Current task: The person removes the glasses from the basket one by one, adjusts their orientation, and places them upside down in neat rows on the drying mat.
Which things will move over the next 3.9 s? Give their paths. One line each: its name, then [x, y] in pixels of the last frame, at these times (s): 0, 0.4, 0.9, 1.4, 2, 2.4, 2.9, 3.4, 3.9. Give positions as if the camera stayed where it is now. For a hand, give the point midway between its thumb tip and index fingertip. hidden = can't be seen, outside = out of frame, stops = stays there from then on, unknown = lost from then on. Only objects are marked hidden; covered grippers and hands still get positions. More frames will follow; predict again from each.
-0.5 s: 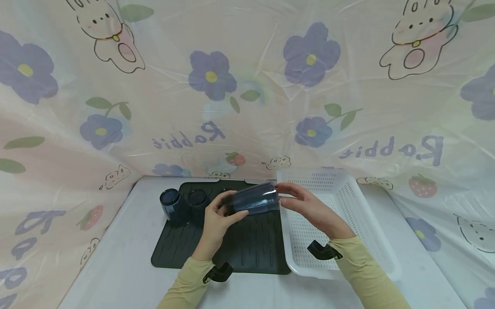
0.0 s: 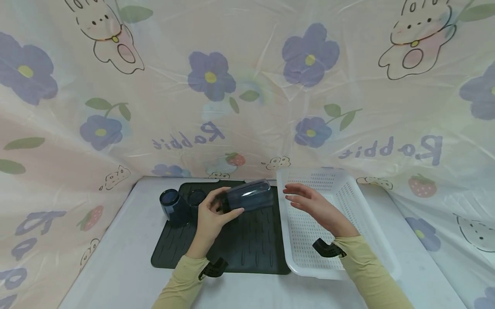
dark blue translucent glass: [247, 197] [248, 198] [248, 200] [247, 199] [249, 201] [251, 204] [253, 205] stops
left hand: [237, 200] [239, 200] [243, 199] [242, 197] [247, 196] [253, 197] [257, 200] stops

